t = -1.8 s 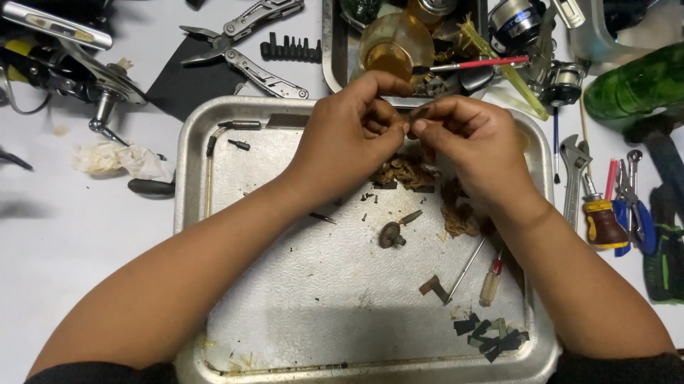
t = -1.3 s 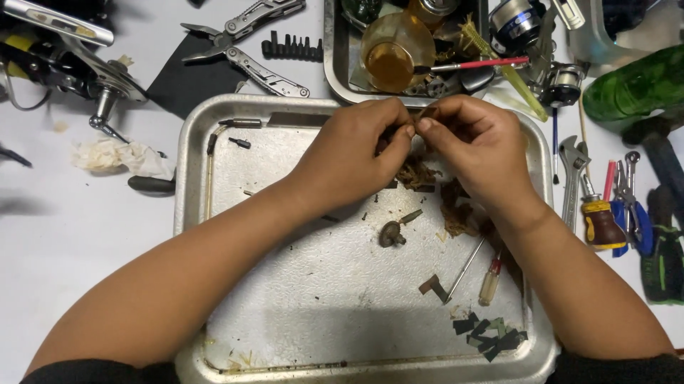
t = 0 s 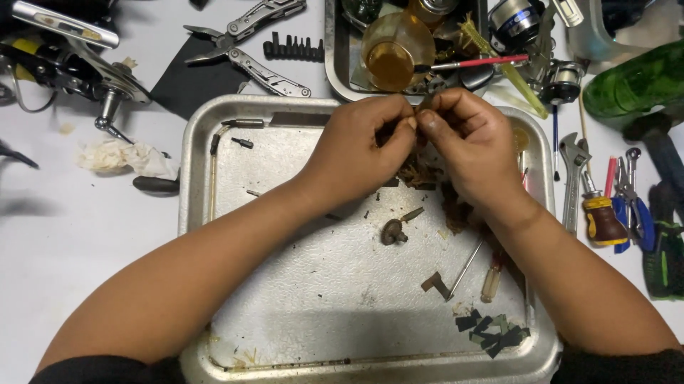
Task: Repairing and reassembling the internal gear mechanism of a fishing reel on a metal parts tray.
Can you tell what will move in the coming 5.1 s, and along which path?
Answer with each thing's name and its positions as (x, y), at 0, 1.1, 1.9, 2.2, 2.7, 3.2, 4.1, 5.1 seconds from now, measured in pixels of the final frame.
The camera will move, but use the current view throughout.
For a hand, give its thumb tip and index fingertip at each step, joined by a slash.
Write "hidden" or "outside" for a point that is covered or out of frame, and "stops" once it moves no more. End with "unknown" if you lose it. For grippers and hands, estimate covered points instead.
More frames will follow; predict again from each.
left hand: (409, 126)/(411, 135) (413, 127)/(415, 136) (410, 133)/(401, 145) (410, 132)/(405, 145) (410, 130)/(393, 146) stops
right hand: (421, 112)/(425, 114) (424, 114)/(438, 86) (429, 121)/(435, 93) (425, 121)/(439, 92) (432, 113)/(459, 94) (426, 124)/(455, 96) (428, 120)/(458, 95) (427, 122)/(457, 102)

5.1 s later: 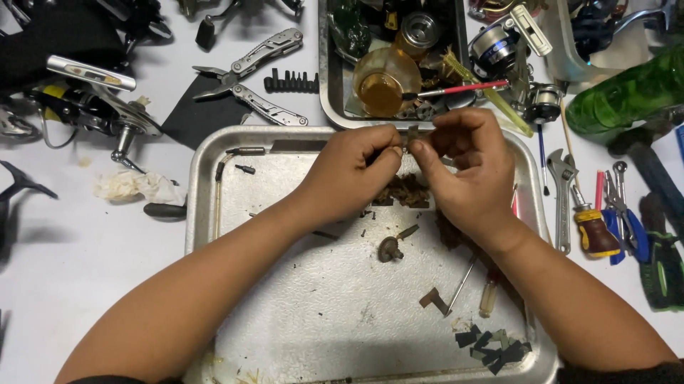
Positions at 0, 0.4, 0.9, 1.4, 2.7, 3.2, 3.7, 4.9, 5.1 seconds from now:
small dark sandpaper strip: (414, 133) (412, 132) (412, 138) (409, 138) (430, 114) (434, 139) (438, 162) hidden hidden
crumpled brown stained tissue: (404, 191) (404, 191) (404, 191) (404, 191) (404, 191) (404, 191) (402, 195) (401, 157) (416, 153)
left hand: (396, 150)/(385, 168) (391, 147)/(394, 159) (401, 145)/(392, 144) (396, 144)/(401, 143) (387, 149)/(394, 162) (385, 149)/(382, 156) (400, 191)/(420, 162) (397, 132)/(407, 122) (407, 152)/(415, 124)
right hand: (413, 145)/(439, 126) (432, 130)/(427, 121) (420, 141)/(420, 135) (415, 142)/(415, 135) (429, 121)/(437, 92) (393, 147)/(388, 141) (454, 163)/(451, 159) (403, 135)/(408, 138) (415, 141)/(415, 146)

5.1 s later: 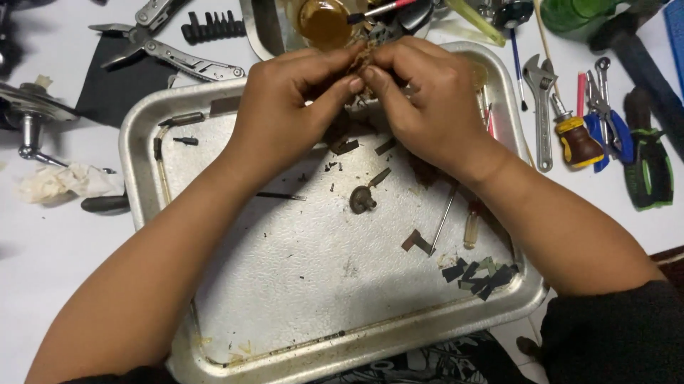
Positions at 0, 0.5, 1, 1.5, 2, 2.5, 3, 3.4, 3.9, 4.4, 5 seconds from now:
crumpled brown stained tissue: (358, 80) (359, 101) (356, 117) (349, 107) (347, 112) (344, 85) (344, 85) (342, 103) (337, 97) (346, 108) (356, 103)
small brass reel part: hidden hidden hidden hidden hidden (361, 65) (369, 69) (374, 70) hidden hidden hidden
left hand: (359, 85)/(362, 48) (361, 92)/(364, 72) (361, 102)/(371, 78) (357, 91)/(356, 82) (353, 85)/(359, 73) (348, 92)/(347, 26) (343, 90)/(346, 37) (354, 93)/(362, 62) (342, 68)/(345, 28) (349, 75)/(362, 52) (354, 97)/(367, 57)
right hand: (366, 69)/(368, 76) (365, 79)/(366, 84) (373, 94)/(371, 92) (374, 89)/(373, 78) (370, 88)/(367, 81) (372, 66)/(364, 56) (372, 79)/(370, 72) (377, 69)/(380, 63) (354, 116)/(358, 47) (340, 127)/(349, 128) (361, 90)/(360, 81)

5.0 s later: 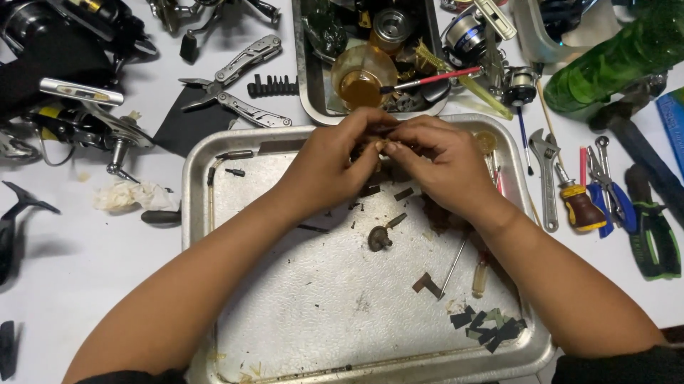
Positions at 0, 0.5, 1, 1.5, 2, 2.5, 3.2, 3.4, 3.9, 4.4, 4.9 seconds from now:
crumpled brown stained tissue: (381, 155) (381, 162) (379, 156) (374, 161) (374, 158) (366, 163) (371, 165) (371, 166) (364, 167) (359, 165) (365, 164)
left hand: (380, 150)/(393, 120) (379, 146)/(380, 140) (381, 142)/(387, 138) (390, 154)/(385, 148) (379, 143)/(374, 146) (368, 142)/(376, 139) (378, 150)/(387, 146) (380, 155)/(384, 150) (373, 144)/(380, 145) (367, 130)/(375, 128) (388, 149)/(392, 138)
right hand: (386, 144)/(385, 137) (394, 139)/(390, 149) (396, 138)/(394, 152) (391, 144)/(397, 144) (396, 141)/(397, 154) (397, 150)/(393, 142) (397, 141)/(401, 160) (398, 139)/(417, 167) (390, 140)/(388, 135) (401, 133)/(400, 132) (403, 143)/(403, 145)

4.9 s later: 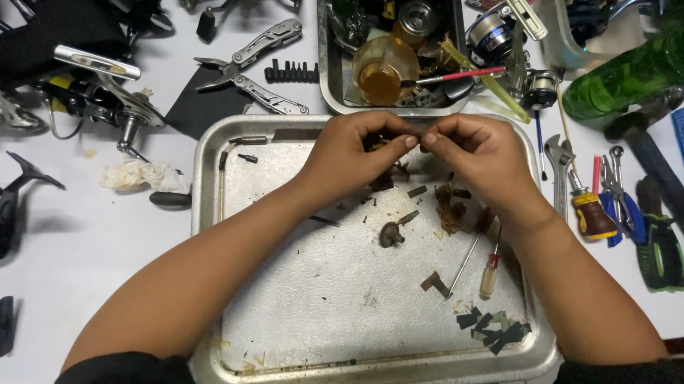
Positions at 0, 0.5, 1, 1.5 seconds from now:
crumpled brown stained tissue: (389, 158) (401, 151) (379, 160) (367, 171)
small brass reel part: (419, 139) (486, 86) (398, 82) hidden
left hand: (412, 144)/(417, 134) (407, 167)/(420, 150) (382, 106)/(393, 87) (355, 74)/(358, 97)
right hand: (425, 139)/(425, 142) (494, 86)/(489, 89) (440, 83)/(449, 79) (381, 190)/(360, 172)

